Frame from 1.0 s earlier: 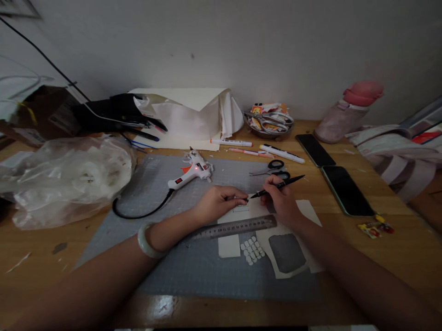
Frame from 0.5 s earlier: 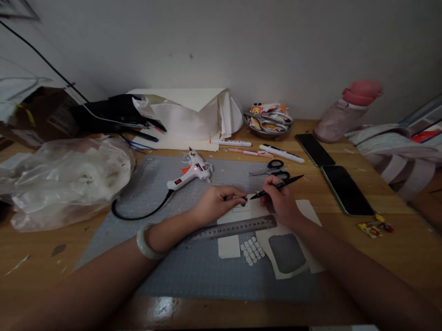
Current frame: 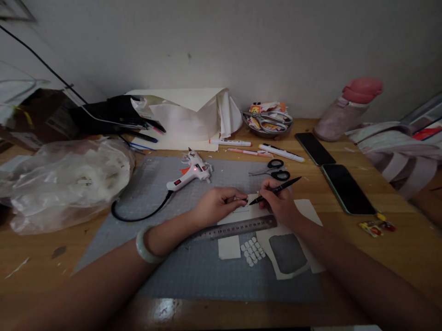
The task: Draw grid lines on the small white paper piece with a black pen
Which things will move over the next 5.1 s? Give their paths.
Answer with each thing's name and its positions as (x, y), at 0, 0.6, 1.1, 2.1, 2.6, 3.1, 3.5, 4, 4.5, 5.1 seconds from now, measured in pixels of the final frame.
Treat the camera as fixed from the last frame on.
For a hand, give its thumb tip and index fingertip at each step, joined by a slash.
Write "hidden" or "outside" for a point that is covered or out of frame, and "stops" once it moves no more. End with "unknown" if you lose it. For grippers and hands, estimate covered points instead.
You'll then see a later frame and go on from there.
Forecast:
black pen: (275, 191) (265, 223) (263, 225) (273, 209) (271, 198) (273, 198) (270, 184) (264, 182) (279, 184) (273, 178)
left hand: (243, 202)/(248, 201) (243, 201)/(248, 200) (244, 201)/(249, 200) (244, 202)/(249, 200) (244, 202)/(249, 199) (244, 202)/(249, 199) (244, 202)/(248, 199) (245, 202)/(249, 200) (245, 202)/(249, 199) (238, 192)/(240, 190)
right hand: (259, 191)/(265, 195) (252, 214)/(252, 220) (250, 215)/(248, 222) (256, 204)/(258, 210) (255, 197)/(260, 202) (255, 197)/(259, 202) (257, 182)/(258, 183) (252, 186)/(252, 193) (264, 187)/(263, 193) (261, 179)/(261, 185)

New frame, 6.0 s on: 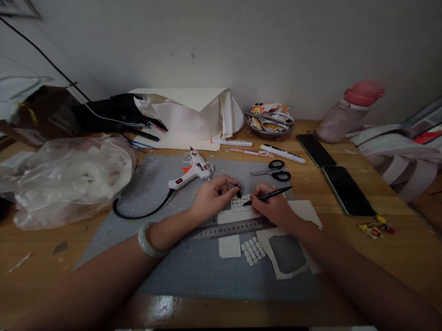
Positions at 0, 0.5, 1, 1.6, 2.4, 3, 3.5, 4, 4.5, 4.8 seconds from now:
left hand: (237, 188)/(239, 187) (238, 189)/(239, 188) (238, 189)/(239, 188) (239, 189)/(240, 189) (240, 193)/(242, 191) (245, 201)/(251, 198) stops
right hand: (248, 198)/(257, 201) (249, 197)/(256, 201) (250, 197)/(256, 202) (251, 197)/(256, 201) (253, 195)/(259, 198) (259, 194)/(264, 196) (258, 193)/(263, 195) (255, 193)/(260, 196) stops

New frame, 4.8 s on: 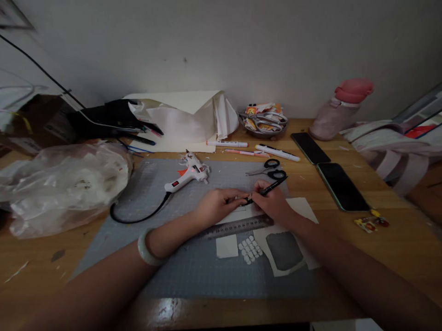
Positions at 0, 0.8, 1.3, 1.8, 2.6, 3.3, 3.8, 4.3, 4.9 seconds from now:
black pen: (267, 190) (262, 226) (264, 219) (263, 181) (256, 176) (259, 178) (262, 178) stops
black pen cap: hidden hidden hidden hidden hidden hidden (230, 193) (234, 205) (232, 204)
left hand: (244, 201)/(251, 199) (244, 200)/(252, 199) (245, 200)/(251, 199) (244, 201)/(250, 198) (245, 201)/(251, 199) (243, 199)/(248, 197) (229, 185)/(229, 185) (235, 197)/(234, 199) (233, 197)/(233, 199)
right hand: (251, 195)/(257, 196) (249, 211)/(248, 219) (253, 208)/(253, 215) (247, 184)/(252, 185) (244, 185)/(251, 195) (249, 178)/(253, 188) (250, 180)/(252, 185) (252, 177)/(252, 183) (253, 176)/(253, 181)

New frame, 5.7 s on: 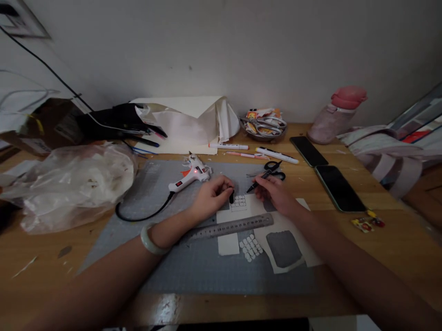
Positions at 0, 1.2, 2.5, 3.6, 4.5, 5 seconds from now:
black pen: (264, 177) (263, 180) (277, 190) (254, 227) (256, 224) (260, 210)
black pen cap: (231, 197) (233, 206) hidden hidden hidden hidden
left hand: (232, 190)/(232, 192) (237, 204)/(232, 208) stops
right hand: (253, 178)/(252, 184) (251, 182)/(253, 187) (257, 194)/(258, 199) (240, 221)/(237, 221) (243, 219)/(239, 221) (246, 212)/(242, 213)

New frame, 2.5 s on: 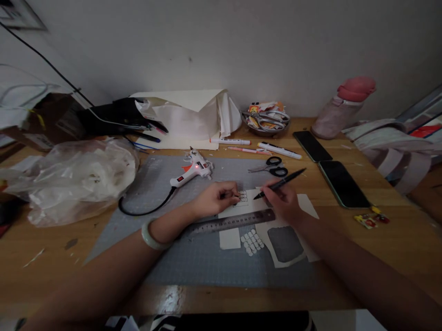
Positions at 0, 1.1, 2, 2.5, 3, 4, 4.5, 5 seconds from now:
black pen: (279, 184) (255, 221) (258, 218) (261, 205) (262, 194) (265, 192) (259, 193) (258, 194)
left hand: (239, 200)/(234, 203) (239, 200)/(234, 202) (239, 200)/(234, 203) (239, 200)/(234, 203) (240, 200)/(234, 203) (231, 182)/(226, 185) (232, 183)/(228, 185) (233, 185)/(230, 187)
right hand: (259, 188)/(260, 194) (242, 215)/(239, 215) (244, 214)/(241, 216) (247, 206)/(243, 207) (247, 199)/(242, 201) (247, 196)/(246, 197) (242, 200)/(241, 200) (242, 200)/(240, 199)

